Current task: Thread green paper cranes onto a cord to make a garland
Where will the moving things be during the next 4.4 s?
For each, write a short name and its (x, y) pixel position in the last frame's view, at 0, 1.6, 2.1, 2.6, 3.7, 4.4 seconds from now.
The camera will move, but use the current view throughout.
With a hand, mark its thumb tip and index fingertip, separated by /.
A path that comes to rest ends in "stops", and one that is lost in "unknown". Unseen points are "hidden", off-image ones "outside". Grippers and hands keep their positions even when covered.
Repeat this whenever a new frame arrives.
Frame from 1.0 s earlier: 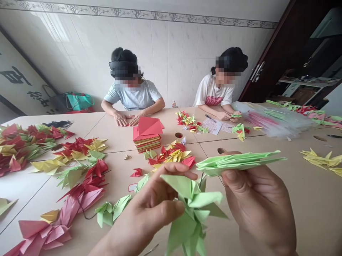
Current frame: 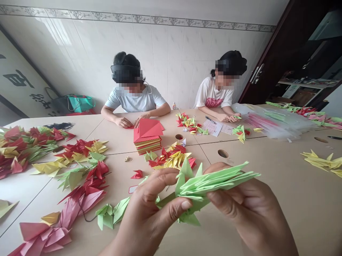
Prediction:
bunch of green paper cranes: (206, 185) (198, 201) (227, 195) (228, 192) (232, 208) (221, 212)
left hand: (189, 199)/(188, 185) (186, 210)/(177, 187) outside/(193, 183) (209, 240)/(205, 204) (190, 221)/(191, 214) (184, 224)/(187, 210)
right hand: (206, 187)/(197, 178) (194, 204)/(186, 198) (237, 180)/(223, 176) unknown

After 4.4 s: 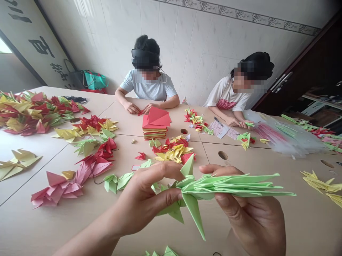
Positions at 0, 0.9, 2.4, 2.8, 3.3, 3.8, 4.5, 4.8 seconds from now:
bunch of green paper cranes: (214, 189) (206, 183) (187, 197) (184, 204) (187, 214) (187, 218) (188, 223) (186, 220)
thin black cord: hidden hidden (235, 179) (228, 177) (230, 172) (239, 172) (241, 175) (242, 173)
left hand: (182, 193)/(187, 184) (185, 193)/(182, 176) (187, 197)/(191, 178) (188, 205)/(203, 180) (184, 223)/(202, 205) (180, 229)/(201, 214) (181, 237)/(200, 228) (179, 232)/(197, 222)
right hand: (212, 188)/(210, 185) (198, 186)/(196, 184) (248, 179)/(239, 192) (241, 176)/(237, 186) (257, 165)/(257, 168) (284, 159)/(283, 160) (282, 151)/(286, 159) (286, 157)/(289, 160)

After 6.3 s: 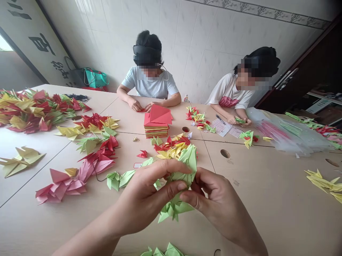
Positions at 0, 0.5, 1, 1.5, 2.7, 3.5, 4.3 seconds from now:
bunch of green paper cranes: (179, 181) (208, 171) (216, 174) (211, 191) (225, 171) (212, 173) (182, 183)
left hand: (183, 184)/(191, 174) (187, 225)/(183, 147) (192, 206)/(192, 179) (184, 227)/(186, 184) (188, 188)/(192, 177) (189, 186)/(187, 170) (183, 192)/(192, 170)
right hand: (178, 191)/(182, 188) (213, 168)/(211, 170) (233, 165)/(228, 164) (226, 175)/(223, 179) (230, 170)/(230, 157) (207, 175)/(204, 170) (202, 181)/(199, 183)

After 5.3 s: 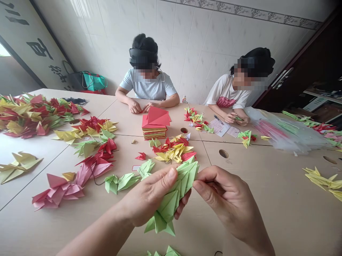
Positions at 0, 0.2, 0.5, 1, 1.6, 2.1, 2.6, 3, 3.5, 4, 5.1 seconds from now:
bunch of green paper cranes: (175, 191) (176, 194) (177, 198) (178, 200) (178, 201) (167, 188) (168, 189) (169, 189) (172, 188) (175, 186) (171, 186)
thin black cord: hidden hidden (203, 170) (206, 167) (209, 168) hidden hidden hidden hidden hidden (178, 198)
left hand: (179, 169)/(191, 189) (183, 169)/(187, 199) (185, 176)/(189, 201) (186, 181)/(192, 203) (186, 184)/(191, 200) (173, 164)/(182, 182) (176, 168)/(187, 179) (178, 171)/(183, 185) (180, 175)/(186, 177) unknown
right hand: (193, 181)/(195, 190) (200, 177)/(203, 187) (204, 175)/(208, 186) (207, 178)/(212, 186) (214, 174)/(216, 181) (218, 166)/(217, 141) (191, 173)/(186, 174) (199, 172)/(195, 175) (186, 180)/(185, 179) (191, 175)/(192, 180) (166, 215)/(176, 194)

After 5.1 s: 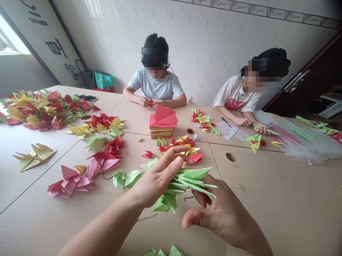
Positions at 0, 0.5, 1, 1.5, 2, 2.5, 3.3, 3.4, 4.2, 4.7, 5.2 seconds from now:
bunch of green paper cranes: (182, 185) (184, 184) (227, 168) (234, 170) (233, 172) (231, 173) (223, 170) (223, 170) (247, 173) stops
thin black cord: (189, 198) (205, 196) (223, 194) (223, 188) (223, 190) (219, 190) (213, 191) (214, 189) (224, 190) stops
left hand: (183, 155)/(190, 150) (182, 158)/(193, 151) (194, 189)/(197, 159) (194, 177)/(198, 170) (198, 178)/(197, 170) (194, 173)/(188, 168) (192, 177)/(197, 166) (192, 178)/(196, 167) (190, 172)/(193, 161) (185, 169)/(192, 168) (188, 175)/(192, 170)
right hand: (177, 213)/(186, 193) (178, 187)/(190, 197) (230, 162)/(234, 177) (243, 165)/(243, 173) (230, 169)/(229, 168) (229, 168)/(228, 166) (217, 167)/(219, 181) (217, 166)/(221, 183) (248, 167)/(247, 181) (243, 169)/(244, 181) (245, 168)/(245, 177)

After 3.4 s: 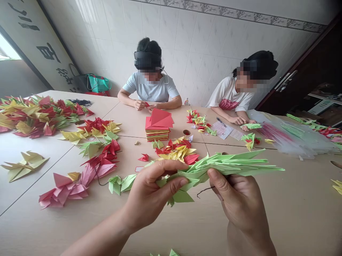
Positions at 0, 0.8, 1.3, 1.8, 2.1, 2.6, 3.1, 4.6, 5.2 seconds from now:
bunch of green paper cranes: (214, 171) (236, 172) (236, 171) (236, 170) (238, 171) (240, 172) (239, 171) (215, 164) (220, 166)
thin black cord: (205, 190) (214, 190) (213, 192) (214, 192) (215, 190) (214, 190) (213, 189) hidden hidden
left hand: (184, 180)/(188, 169) (182, 174)/(185, 163) (178, 171)/(184, 170) (181, 177)/(185, 172) (179, 167)/(181, 173) (183, 178)/(181, 163) (185, 178)/(185, 167) (185, 174)/(183, 165) (186, 176)/(182, 168)
right hand: (208, 167)/(213, 183) (236, 167)/(237, 180) (233, 169)/(234, 180) (234, 168)/(235, 176) (232, 169)/(234, 179) (226, 171)/(230, 169) (222, 171)/(226, 165) (205, 168)/(202, 179) (200, 169)/(204, 177)

